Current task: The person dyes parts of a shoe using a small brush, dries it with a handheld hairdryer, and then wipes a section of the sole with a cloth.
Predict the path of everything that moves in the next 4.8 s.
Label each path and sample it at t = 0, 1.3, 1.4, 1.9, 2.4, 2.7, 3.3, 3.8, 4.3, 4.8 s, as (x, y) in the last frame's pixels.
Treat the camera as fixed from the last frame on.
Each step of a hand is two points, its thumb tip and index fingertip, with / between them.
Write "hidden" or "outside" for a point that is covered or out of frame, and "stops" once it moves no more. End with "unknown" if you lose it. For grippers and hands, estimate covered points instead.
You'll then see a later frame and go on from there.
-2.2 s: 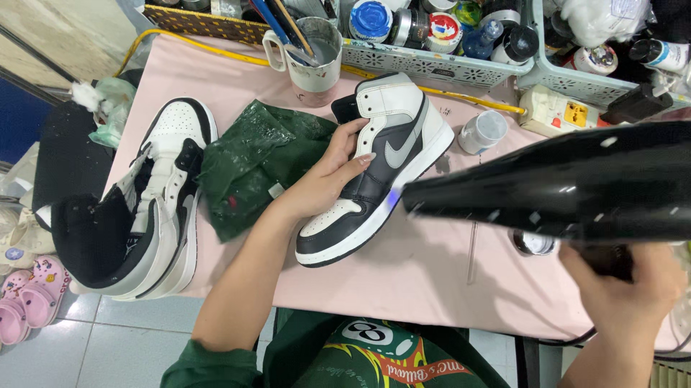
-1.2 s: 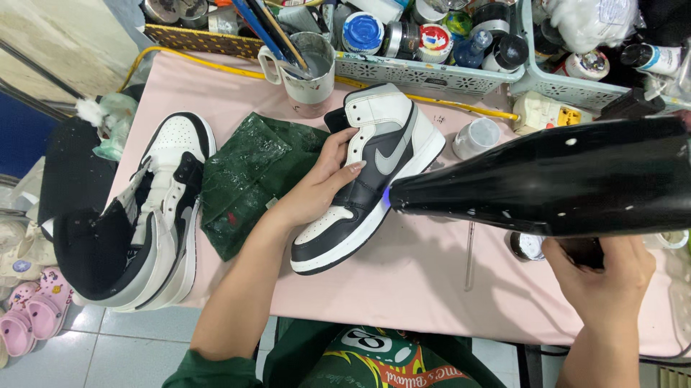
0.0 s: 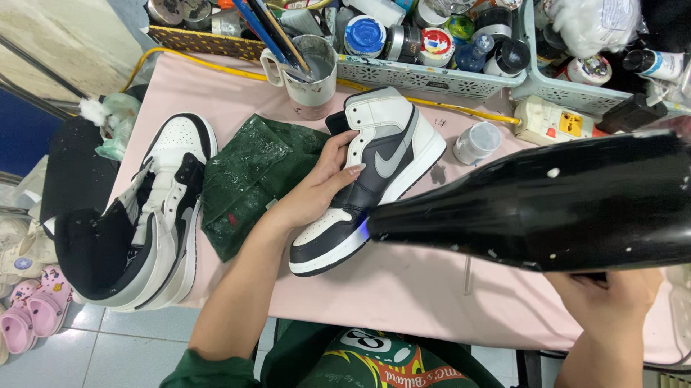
black hairdryer: (561, 207) (606, 174) (608, 173) (591, 186) (569, 196) (593, 180) (586, 182) (617, 176) (569, 193) (606, 179)
right hand: (546, 248)/(569, 243) (597, 225)/(612, 225) (597, 226)/(617, 224) (571, 229)/(596, 225) (543, 241)/(569, 235) (569, 234)/(593, 223) (561, 236)/(588, 222) (605, 226)/(625, 222) (547, 238)/(571, 236) (589, 233)/(611, 230)

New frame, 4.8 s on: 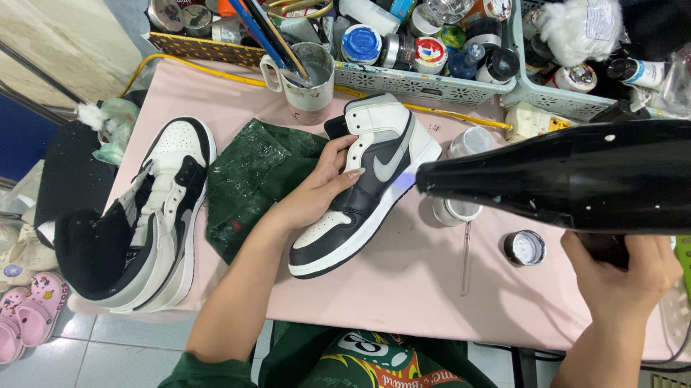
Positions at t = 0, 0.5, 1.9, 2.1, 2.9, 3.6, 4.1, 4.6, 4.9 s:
black, white and grey high-top sneaker: (368, 186) (369, 187) (375, 183) (373, 185) (404, 190) (384, 229) (366, 230) (377, 251) (410, 271)
black hairdryer: (594, 180) (576, 189) (550, 167) (648, 140) (590, 179) stops
left hand: (358, 173)/(360, 137) (358, 173)/(360, 137) (364, 167)/(367, 134) (365, 167)/(369, 137) (371, 197)/(374, 174) (354, 268)/(349, 232) (368, 288)/(338, 259) (424, 296)/(424, 280) (441, 315)/(448, 294)
right hand: (579, 232)/(600, 228) (560, 230)/(585, 223) (555, 224)/(579, 216) (627, 207)/(651, 200) (613, 255)/(629, 242) (436, 387)/(473, 319) (452, 337)/(440, 279) (453, 291)/(420, 264) (500, 285)/(450, 245)

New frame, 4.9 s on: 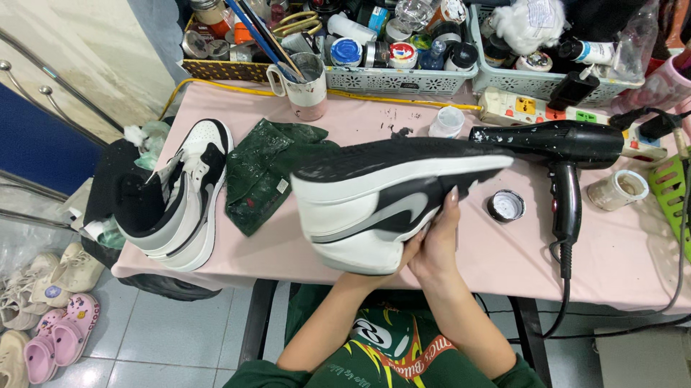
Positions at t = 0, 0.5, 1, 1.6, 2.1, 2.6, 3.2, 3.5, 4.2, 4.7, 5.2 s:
black, white and grey high-top sneaker: (389, 199) (425, 175) (401, 180) (385, 167) (381, 163) (367, 168) (373, 158) (376, 167) stops
small clear-handled paintbrush: (453, 192) (453, 192) (453, 192) (453, 192) (453, 192) (453, 192) (464, 182) (557, 151) (564, 110) (487, 101) (473, 102)
left hand: (419, 236)/(422, 218) (313, 193)/(327, 174) (356, 169)/(383, 173) (351, 161)/(377, 159) (350, 157)/(376, 158) (323, 154)/(355, 163) (330, 138)/(363, 153) (338, 145)/(368, 161) (338, 141)/(370, 158) (341, 141)/(374, 161) (343, 139)/(376, 159)
right hand: (456, 192)/(419, 176) (492, 153)/(456, 134) (417, 173)/(416, 134) (432, 175)/(424, 156) (424, 179)/(419, 156) (477, 173)/(481, 157) (457, 195)/(475, 175) (542, 160)/(540, 159) (542, 110)/(547, 115) (461, 101)/(468, 93) (452, 101)/(457, 97)

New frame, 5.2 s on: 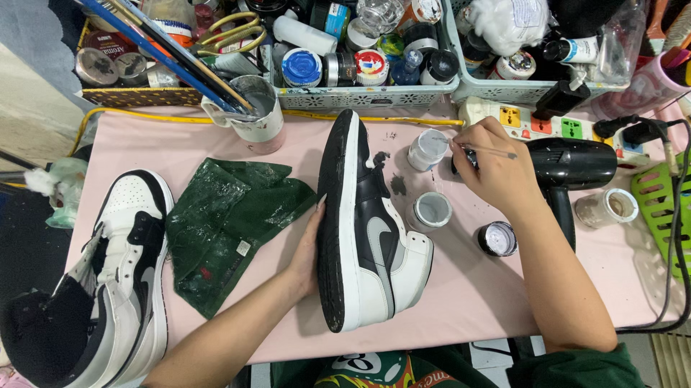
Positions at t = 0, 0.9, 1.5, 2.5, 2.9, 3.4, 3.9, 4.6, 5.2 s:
small clear-handled paintbrush: (480, 149) (516, 153) (497, 266) (441, 265) (440, 264) (444, 267) (479, 224) (468, 258) (418, 305)
left hand: (321, 201)/(363, 212) (322, 202)/(367, 213) (330, 217)/(355, 217) stops
right hand: (454, 148)/(461, 144) (517, 143)/(522, 153) (489, 252)/(512, 248) (424, 262)/(436, 269) (421, 258)/(425, 261) (430, 262)/(451, 257) (496, 211)/(494, 224) (474, 244)/(485, 244) (408, 294)/(423, 300)

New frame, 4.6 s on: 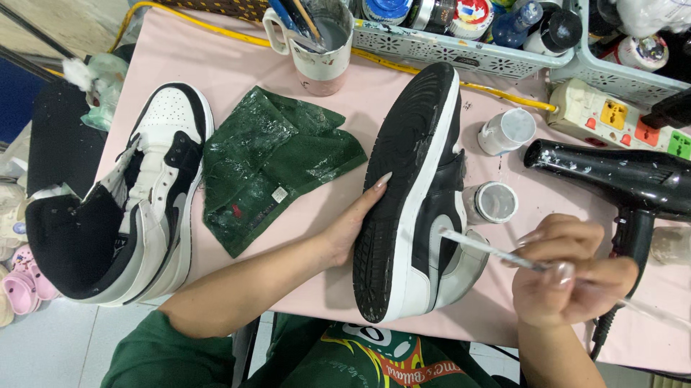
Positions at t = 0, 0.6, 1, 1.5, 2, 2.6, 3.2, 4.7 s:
small clear-handled paintbrush: (561, 274) (477, 306) (477, 309) (566, 267) (571, 226) outside outside (652, 104)
left hand: (382, 181)/(403, 179) (384, 184)/(403, 183) (383, 184)/(403, 184) (384, 184)/(407, 187) (379, 174)/(414, 192) (385, 172)/(416, 192) (390, 166)/(418, 188) (386, 163)/(416, 185)
right hand: (564, 257)/(577, 258) (462, 288)/(476, 298) (461, 293)/(476, 301) (590, 254)/(579, 261) (576, 212)/(563, 237) outside outside (626, 88)/(638, 103)

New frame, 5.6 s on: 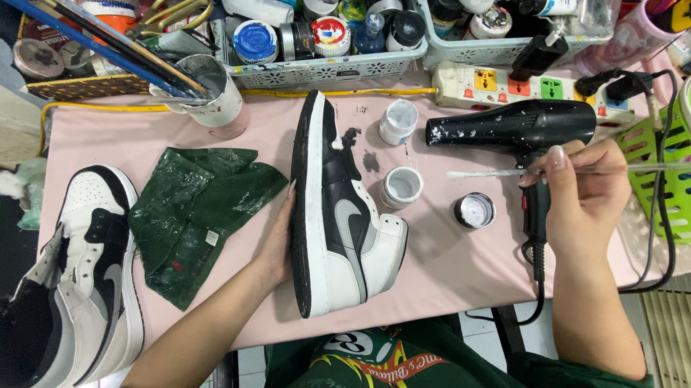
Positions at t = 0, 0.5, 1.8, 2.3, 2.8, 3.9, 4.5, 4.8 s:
small clear-handled paintbrush: (567, 170) (467, 187) (456, 133) (432, 119) (419, 110) stops
paint-stained green cloth: (199, 216) (199, 216) (199, 216) (199, 216) (199, 216) (204, 208) (181, 235) (223, 223)
left hand: (290, 189)/(332, 197) (289, 190)/(331, 198) (293, 192)/(335, 201) (295, 190)/(336, 199) (296, 187)/(339, 194) (288, 184)/(327, 183) (289, 187)/(327, 182) (300, 192)/(339, 200)
right hand: (559, 155)/(570, 175) (428, 187)/(440, 182) (423, 136)/(443, 142) (434, 138)/(432, 127) (465, 183)/(464, 167) (273, 180)/(264, 166) (243, 198)/(225, 182) (301, 215)/(290, 202)

